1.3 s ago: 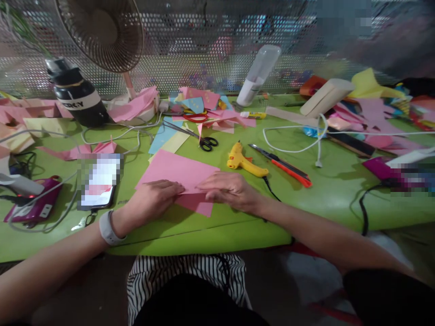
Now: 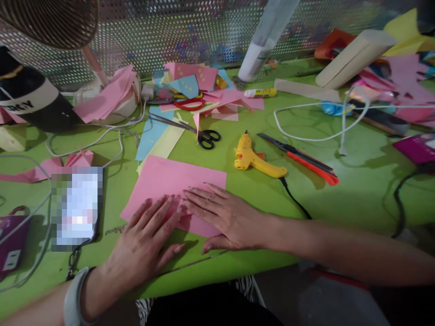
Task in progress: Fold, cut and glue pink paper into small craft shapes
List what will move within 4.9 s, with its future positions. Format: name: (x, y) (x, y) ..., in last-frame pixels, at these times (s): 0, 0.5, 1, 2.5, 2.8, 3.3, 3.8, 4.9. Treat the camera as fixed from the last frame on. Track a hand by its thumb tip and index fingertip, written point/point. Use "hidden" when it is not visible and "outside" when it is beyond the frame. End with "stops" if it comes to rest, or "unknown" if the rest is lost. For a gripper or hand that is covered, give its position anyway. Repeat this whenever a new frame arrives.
folded pink paper sheet: (173, 190) (173, 189) (172, 190) (174, 191) (174, 200) (174, 200) (165, 211) (180, 237)
left hand: (180, 243)/(182, 211) (180, 249)/(178, 208) (183, 251)/(180, 210) (173, 264)/(179, 216) (156, 278)/(160, 229) (154, 276)/(152, 226) (133, 261)/(120, 219) (145, 251)/(148, 227)
right hand: (201, 252)/(184, 203) (205, 269)/(184, 215) (203, 266)/(184, 214) (217, 256)/(205, 202) (227, 248)/(214, 199) (209, 207)/(205, 191) (191, 194)/(190, 174) (211, 213)/(198, 200)

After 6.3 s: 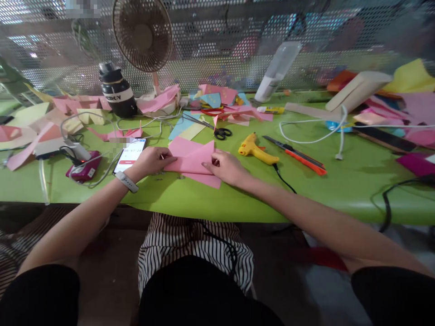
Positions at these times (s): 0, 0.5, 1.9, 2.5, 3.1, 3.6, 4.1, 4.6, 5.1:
folded pink paper sheet: (192, 159) (193, 160) (198, 156) (198, 153) (192, 147) (191, 152) (193, 148) (196, 148) (197, 147)
right hand: (203, 164)/(215, 167) (204, 163)/(212, 165) (207, 161)/(213, 161) (206, 159)/(211, 161) (204, 154)/(205, 159) (203, 164)/(203, 165) (204, 158)/(212, 162) stops

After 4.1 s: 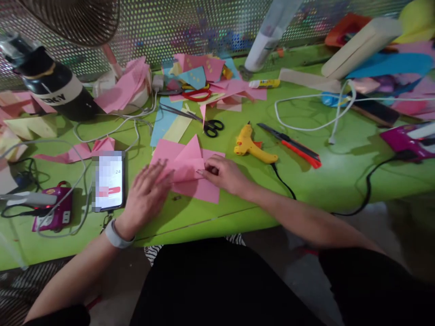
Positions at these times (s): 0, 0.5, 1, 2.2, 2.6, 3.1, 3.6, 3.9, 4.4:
folded pink paper sheet: (185, 165) (187, 162) (187, 160) (184, 158) (188, 162) (187, 166) (178, 176) (178, 182) (143, 111)
flat pink paper sheet: (168, 154) (168, 154) (168, 154) (168, 154) (168, 154) (168, 154) (168, 154) (168, 154) (126, 131)
left hand: (171, 188)/(175, 168) (187, 207)/(186, 174) (187, 207)/(187, 173) (185, 208)/(184, 175) (187, 208)/(187, 174) (181, 207)/(180, 175) (167, 193)/(163, 160) (173, 179)/(162, 141) (131, 108)/(121, 103)
right hand: (198, 172)/(209, 175) (199, 169)/(208, 172) (200, 170)/(208, 171) (180, 206)/(177, 173) (194, 205)/(188, 172) (202, 192)/(200, 161) (197, 177)/(193, 158) (197, 164)/(184, 139) (218, 96)/(212, 92)

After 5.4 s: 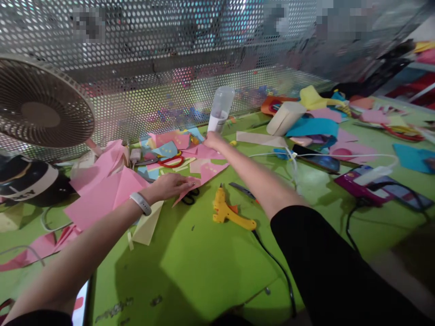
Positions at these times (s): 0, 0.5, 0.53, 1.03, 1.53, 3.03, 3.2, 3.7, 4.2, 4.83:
folded pink paper sheet: (129, 187) (129, 187) (129, 187) (129, 187) (129, 187) (129, 187) (129, 187) (129, 187) (129, 187) (155, 254)
orange utility knife: (243, 191) (243, 191) (243, 191) (243, 191) (243, 191) (243, 191) (243, 191) (243, 191) (243, 191) (249, 230)
patterned pink paper scrap: (207, 170) (205, 169) (204, 170) (207, 166) (203, 159) (202, 161) (206, 158) (208, 162) (205, 168) (214, 177)
light blue paper piece: (196, 135) (196, 135) (196, 135) (196, 135) (196, 134) (194, 134) (196, 134) (198, 135) (199, 144) (205, 152)
left hand: (193, 184)/(190, 187) (194, 183)/(189, 186) (194, 183)/(189, 186) (190, 184)/(190, 184) (187, 174)/(187, 171) (191, 167)/(192, 160) (202, 165)/(198, 154) (202, 167)/(203, 156) (197, 177)/(191, 165) (137, 300)/(136, 304)

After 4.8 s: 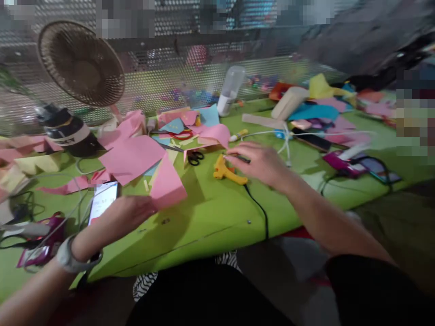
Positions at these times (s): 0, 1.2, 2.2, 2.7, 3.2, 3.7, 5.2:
folded pink paper sheet: (167, 186) (181, 203) (183, 200) (183, 199) (184, 200) (183, 201) (183, 207)
orange utility knife: (238, 158) (217, 204) (215, 205) (214, 207) (216, 211) (216, 214) (204, 222)
left hand: (154, 206)/(152, 212) (169, 216)/(168, 209) (182, 250)/(190, 214) (182, 259)/(191, 216) (182, 260)/(187, 211) (182, 260)/(187, 211) (164, 221)/(173, 216)
right hand: (226, 157)/(222, 157) (223, 208)/(212, 197) (222, 208)/(213, 199) (223, 210)/(213, 202) (220, 214)/(213, 206) (219, 217)/(214, 210) (204, 225)/(201, 218)

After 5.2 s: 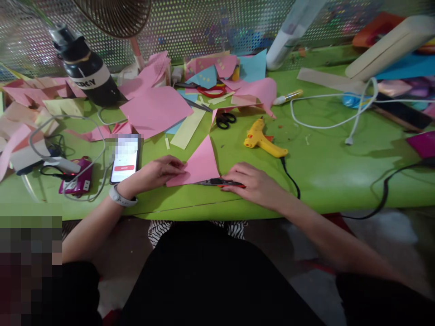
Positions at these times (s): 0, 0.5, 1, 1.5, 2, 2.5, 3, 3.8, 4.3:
folded pink paper sheet: (200, 167) (198, 166) (198, 167) (196, 166) (201, 163) (198, 165) (192, 149) (182, 144) (182, 144)
orange utility knife: (223, 183) (212, 183) (206, 188) (196, 187) (282, 135) (301, 142) stops
pink paper offcut strip: hidden hidden hidden hidden (176, 170) (170, 140) hidden hidden hidden
left hand: (180, 177)/(189, 174) (179, 177)/(189, 175) (178, 178)/(189, 177) (178, 178)/(187, 177) (179, 182)/(186, 158) (163, 147)/(156, 125) (148, 140)/(161, 130) (187, 147)/(183, 144) (191, 153)/(190, 152)
right hand: (221, 187)/(218, 180) (214, 188)/(212, 182) (207, 192)/(204, 185) (202, 194)/(199, 187) (280, 145)/(281, 139) (246, 144)/(233, 139) (215, 140)/(212, 143) (197, 154)/(198, 158) unknown

